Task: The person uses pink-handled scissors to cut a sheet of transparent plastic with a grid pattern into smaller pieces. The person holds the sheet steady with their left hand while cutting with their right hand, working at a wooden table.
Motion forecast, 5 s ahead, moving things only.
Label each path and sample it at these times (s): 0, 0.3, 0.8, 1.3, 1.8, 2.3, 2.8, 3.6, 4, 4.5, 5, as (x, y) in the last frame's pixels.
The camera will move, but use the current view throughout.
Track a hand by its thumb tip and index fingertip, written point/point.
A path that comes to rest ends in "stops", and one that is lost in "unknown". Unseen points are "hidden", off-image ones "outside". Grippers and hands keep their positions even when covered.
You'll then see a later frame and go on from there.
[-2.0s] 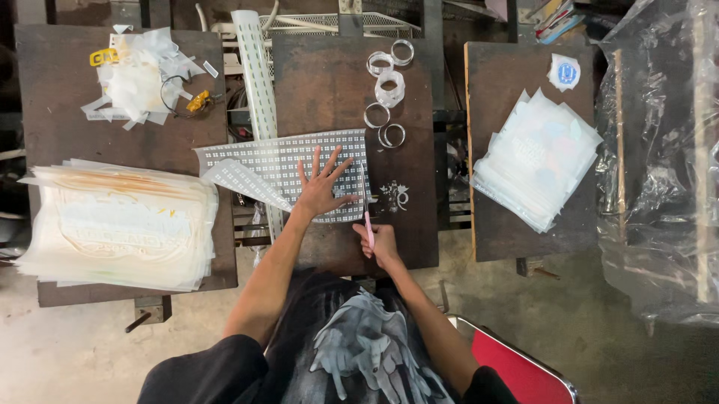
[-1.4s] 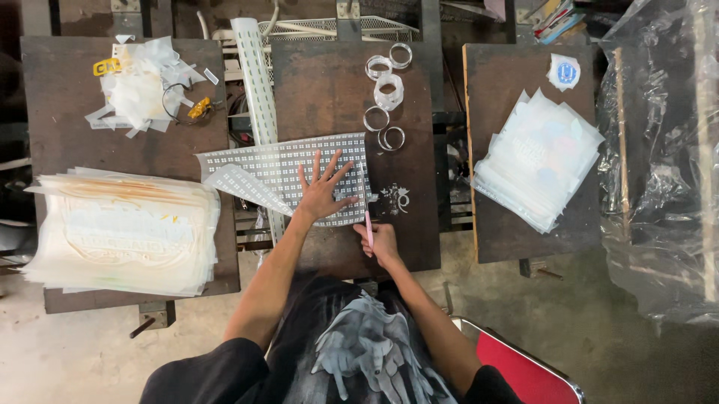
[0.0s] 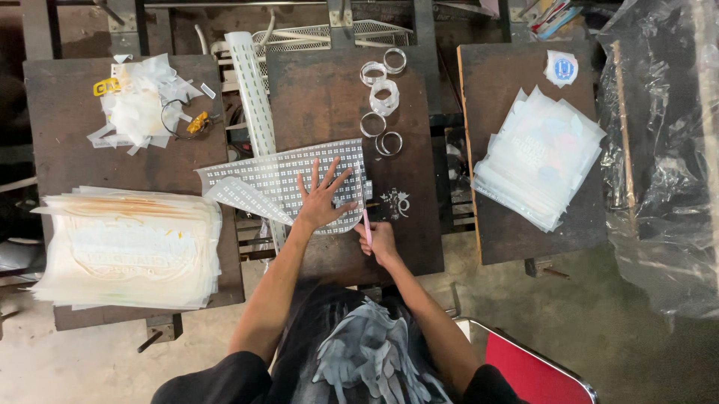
pink-handled scissors: (365, 215) (364, 216) (365, 213) (365, 207) (364, 206) (364, 198) (362, 195) (363, 188) (361, 189) (361, 188) (363, 182)
right hand: (350, 225)/(362, 236) (349, 224)/(360, 236) (352, 223)/(364, 233) (351, 216)/(362, 227) (349, 217)/(362, 228) (351, 207)/(363, 219) (348, 209)/(360, 219) (351, 201)/(362, 210) (348, 202)/(358, 211) (348, 202)/(358, 211) (351, 198)/(362, 206)

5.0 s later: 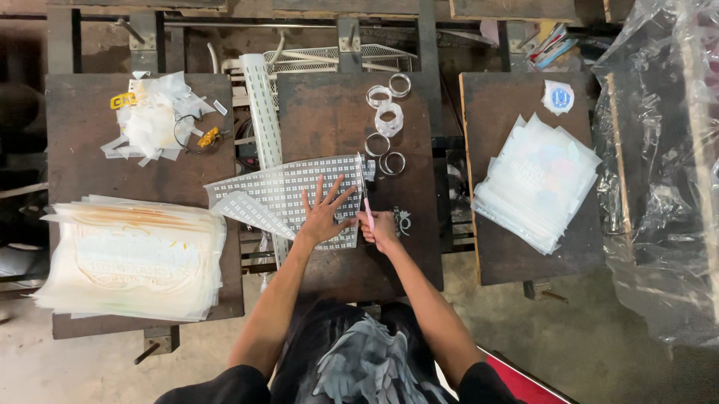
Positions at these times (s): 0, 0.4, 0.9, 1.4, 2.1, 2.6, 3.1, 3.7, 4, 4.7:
pink-handled scissors: (366, 200) (375, 212) (383, 272) (377, 293) (366, 291) (365, 289) (366, 292) (371, 288) stops
grid-patterned transparent plastic sheet: (292, 200) (294, 204) (294, 209) (293, 209) (300, 210) (300, 212) (304, 221) stops
small curled strip of patterned plastic: (370, 169) (378, 177) stops
left hand: (356, 221)/(357, 187) (358, 231)/(356, 190) (356, 238)/(356, 194) (358, 240)/(353, 193) (350, 260)/(352, 249) (350, 265)/(351, 248) (354, 248)/(354, 258) (356, 245)/(355, 249) stops
right hand: (354, 215)/(364, 223) (359, 226)/(369, 238) (368, 288)/(376, 305) (366, 299)/(375, 322) (349, 296)/(359, 318) (348, 298)/(358, 316) (349, 301)/(359, 319) (356, 294)/(364, 314) stops

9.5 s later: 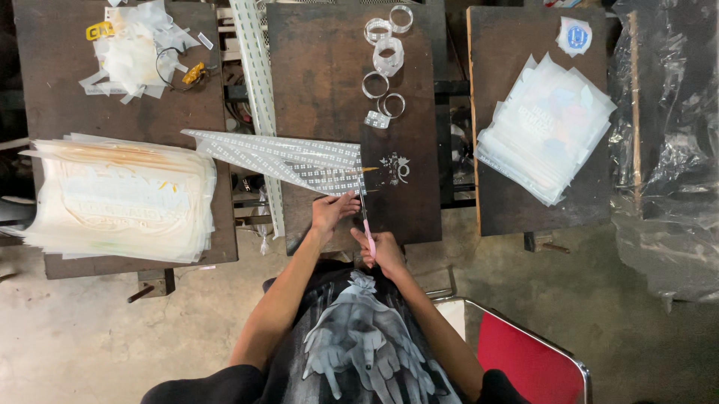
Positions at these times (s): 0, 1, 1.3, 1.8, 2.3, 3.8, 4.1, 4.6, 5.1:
pink-handled scissors: (366, 221) (365, 220) (364, 218) (364, 218) (363, 216) (361, 211) stops
right hand: (349, 230)/(361, 248) (347, 227)/(360, 246) (346, 224)/(359, 243) (347, 225)/(360, 243) (346, 221)/(359, 241) (344, 216)/(356, 235) (345, 217)/(357, 235) (344, 215)/(356, 233) (345, 210)/(356, 229)

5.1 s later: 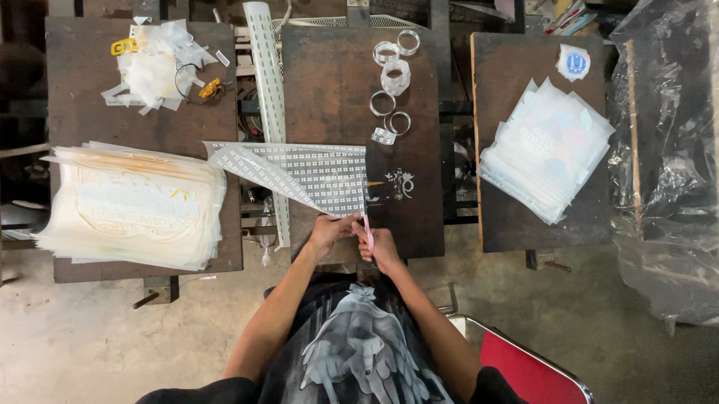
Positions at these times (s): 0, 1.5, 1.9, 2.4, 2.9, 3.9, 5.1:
left hand: (359, 215)/(356, 219) (358, 220)/(356, 224) (358, 220)/(355, 224) (359, 219)/(355, 224) (355, 209)/(355, 218) (355, 201)/(359, 166) (357, 196)/(360, 162)

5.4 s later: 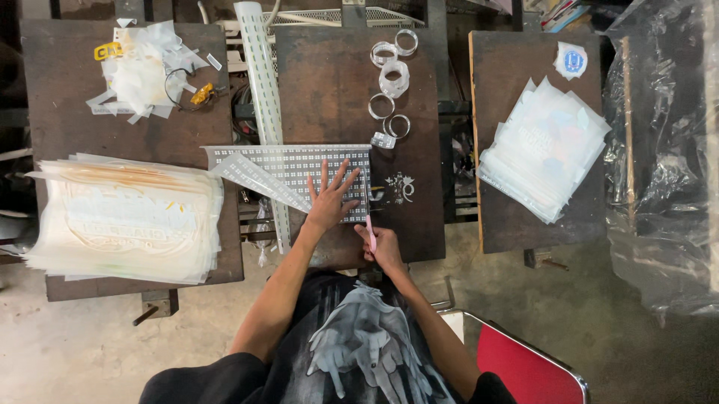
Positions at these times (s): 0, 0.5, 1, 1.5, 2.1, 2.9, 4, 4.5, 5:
pink-handled scissors: (368, 219) (370, 218) (368, 219) (366, 215) (367, 214) (366, 211) (366, 205) (368, 201) (366, 197)
left hand: (358, 204)/(360, 169) (358, 204)/(360, 169) (358, 204)/(360, 169) (358, 204)/(360, 170) (358, 205)/(359, 169) (358, 205)/(359, 170) (356, 206)/(360, 169) (353, 206)/(359, 158) (351, 206)/(357, 154)
right hand: (354, 226)/(364, 243) (354, 228)/(365, 243) (352, 227)/(362, 243) (349, 221)/(359, 238) (349, 221)/(359, 237) (349, 215)/(359, 231) (348, 211)/(357, 227) (350, 208)/(360, 223) (349, 203)/(359, 218)

